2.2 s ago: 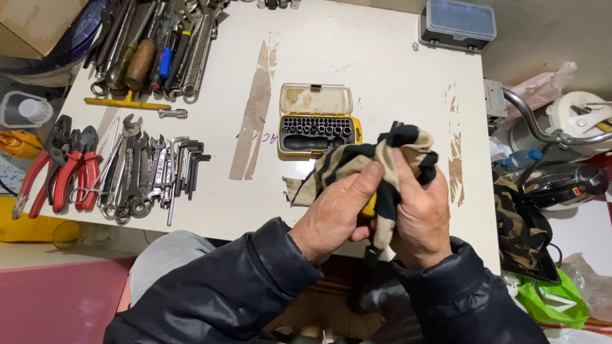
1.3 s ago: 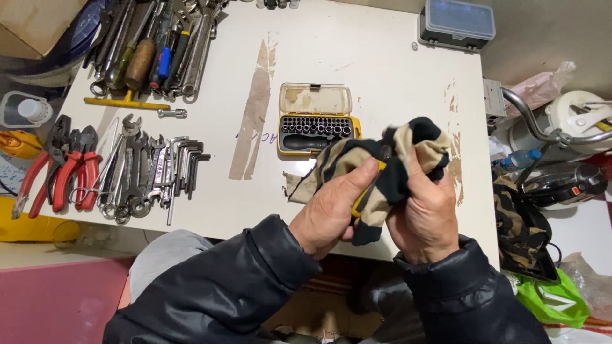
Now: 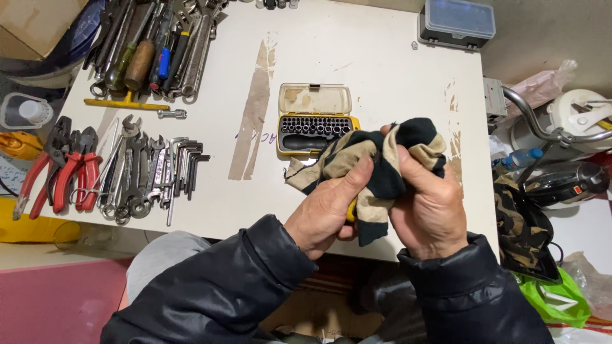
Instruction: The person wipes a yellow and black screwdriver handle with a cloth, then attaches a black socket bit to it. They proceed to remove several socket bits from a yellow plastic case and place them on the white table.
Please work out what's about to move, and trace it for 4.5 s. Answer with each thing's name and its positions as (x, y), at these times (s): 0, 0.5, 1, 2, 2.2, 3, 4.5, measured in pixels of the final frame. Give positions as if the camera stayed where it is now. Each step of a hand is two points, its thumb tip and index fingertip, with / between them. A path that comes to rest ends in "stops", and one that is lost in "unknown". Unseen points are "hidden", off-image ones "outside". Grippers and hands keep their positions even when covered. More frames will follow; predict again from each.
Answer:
yellow and black screwdriver handle: (354, 205) (381, 174) (371, 174) (368, 192) (368, 190) (368, 188) (367, 183)
left hand: (371, 157)/(394, 194) (378, 167)/(386, 151) (362, 150)/(372, 194) (380, 157)/(381, 196) (376, 158)/(384, 171) (365, 165)/(378, 207) (357, 169)/(366, 182)
right hand: (399, 147)/(394, 126) (405, 168)/(396, 135) (418, 154)/(396, 130) (398, 174)/(389, 153) (395, 176)/(382, 165) (403, 171)/(384, 141) (372, 166)/(374, 142)

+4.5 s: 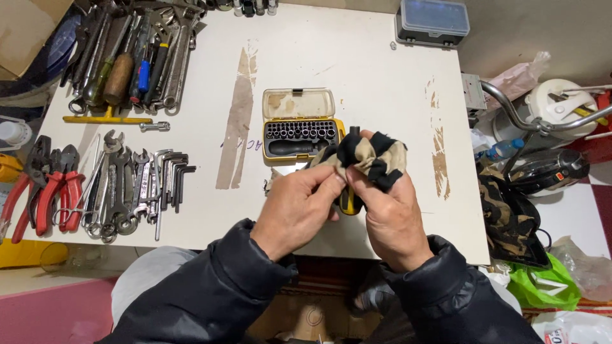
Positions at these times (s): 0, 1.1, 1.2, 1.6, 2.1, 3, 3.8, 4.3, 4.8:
yellow and black screwdriver handle: (350, 186) (341, 188) (340, 182) (316, 166) (330, 179) (316, 153) (321, 187) (330, 183) (331, 190)
black and beige striped cloth: (368, 160) (357, 169) (363, 162) (345, 176) (350, 159) (352, 182) (340, 209) stops
small dark screwdriver bit: hidden hidden hidden hidden hidden (392, 147) (392, 147) (387, 142) (377, 131)
left hand: (340, 173)/(350, 184) (329, 143)/(326, 140) (329, 147)/(327, 143) (314, 131)/(311, 133) (322, 141)/(322, 144) (285, 125)/(301, 122) (331, 159)/(340, 153) (349, 178)/(346, 167) (343, 168)/(350, 166)
right hand: (353, 169)/(354, 145) (340, 162)/(328, 158) (346, 157)/(338, 149) (339, 164)/(338, 157) (341, 164)/(348, 147) (325, 191)/(337, 148) (376, 185)/(378, 174) (387, 144)/(395, 148) (383, 128)/(380, 115)

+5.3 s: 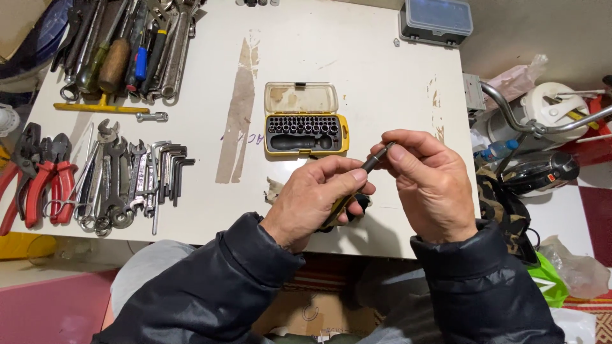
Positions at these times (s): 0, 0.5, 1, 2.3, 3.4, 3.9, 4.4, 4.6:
yellow and black screwdriver handle: (345, 196) (350, 192) (350, 191) (359, 193) (351, 183) (356, 183) (353, 180) (358, 178)
small dark screwdriver bit: (384, 150) (384, 149) (387, 141) (393, 170) (315, 132) (318, 133) (324, 130) (324, 131)
left hand: (363, 174)/(367, 171) (366, 177)/(369, 171) (367, 163)/(372, 161) (375, 190)/(381, 184) (325, 133)/(340, 129) (325, 137)/(341, 137) (323, 134)/(342, 121) (324, 133)/(343, 128)
right hand: (393, 147)/(388, 134) (393, 146)/(384, 137) (396, 146)/(390, 139) (401, 170)/(394, 164) (353, 187)/(341, 192) (353, 180)/(362, 206) (349, 182)/(340, 186) (347, 183)/(344, 175)

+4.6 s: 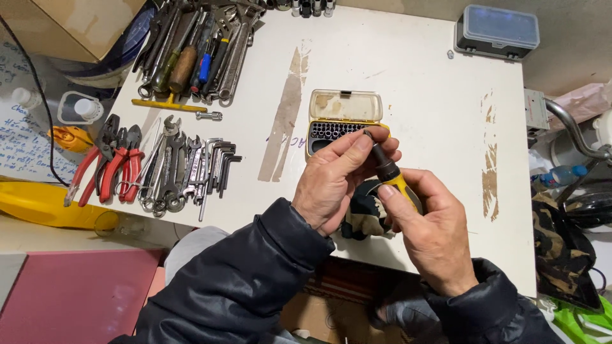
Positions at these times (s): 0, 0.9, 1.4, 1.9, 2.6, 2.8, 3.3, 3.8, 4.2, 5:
left hand: (366, 138)/(386, 135) (364, 136)/(379, 134) (363, 138)/(379, 136) (360, 134)/(380, 127) (364, 136)/(380, 135) (362, 137)/(377, 136) (359, 137)/(376, 137) (359, 135)/(375, 138) (360, 135)/(379, 136) (377, 148)/(397, 150)
right hand: (385, 189)/(383, 181) (391, 186)/(380, 202) (390, 189)/(379, 194) (386, 188)/(386, 177) (402, 177)/(381, 194) (385, 188)/(378, 196) (380, 191)/(374, 196) (383, 188)/(377, 200) (384, 190)/(376, 184) (396, 184)/(378, 192)

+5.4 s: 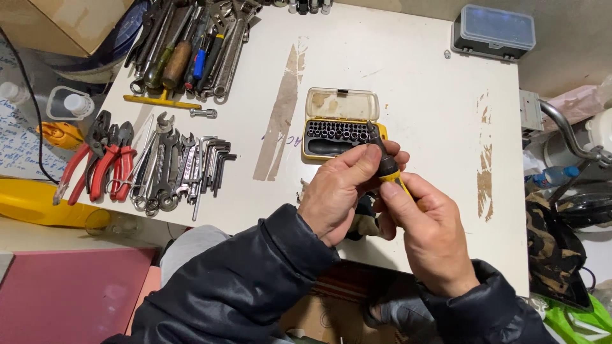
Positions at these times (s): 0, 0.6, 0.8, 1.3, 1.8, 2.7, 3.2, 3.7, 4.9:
yellow and black screwdriver handle: (393, 183) (393, 185) (391, 182) (390, 179) (392, 175) (397, 178) (419, 167) (454, 134) (373, 148)
small dark screwdriver bit: (370, 125) (369, 126) (368, 125) (364, 124) (358, 126) (382, 117) (415, 110) (472, 67) (357, 86)
left hand: (376, 146)/(398, 152) (376, 148)/(396, 152) (375, 147)/(395, 151) (371, 143)/(391, 145) (374, 149)/(388, 136) (396, 165)/(400, 138) (400, 155)/(387, 136) (401, 159)/(395, 149) (360, 97)/(370, 100)
right hand: (387, 188)/(375, 191) (395, 183)/(385, 201) (391, 186)/(375, 188) (395, 184)/(376, 185) (382, 191)/(396, 166) (384, 194)/(401, 171) (425, 166)/(408, 155) (469, 116)/(434, 117) (384, 131)/(355, 147)

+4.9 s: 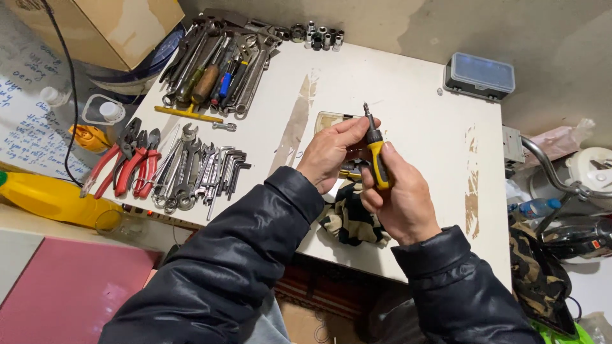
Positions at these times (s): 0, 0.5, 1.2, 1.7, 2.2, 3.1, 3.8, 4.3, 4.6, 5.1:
yellow and black screwdriver handle: (377, 158) (379, 158) (381, 173) (381, 173) (389, 172) (433, 181) (447, 185) (451, 185) stops
small dark screwdriver bit: (366, 108) (373, 113) (372, 127) (369, 129) (355, 122) (352, 127) (349, 132) hidden hidden hidden
left hand: (368, 117)/(375, 121) (374, 121)/(385, 124) (371, 125)/(381, 124) (368, 123)/(375, 126) (348, 111)/(361, 110) (351, 129)/(351, 125) (349, 125)/(347, 125) (371, 139)/(370, 141) (381, 157)/(382, 159) (383, 159)/(382, 160)
right hand: (386, 143)/(362, 155) (372, 159)/(371, 162) (381, 165)/(367, 172) (386, 162)/(364, 176) (393, 164)/(376, 166) (443, 157)/(427, 162) (457, 163)/(439, 166) stops

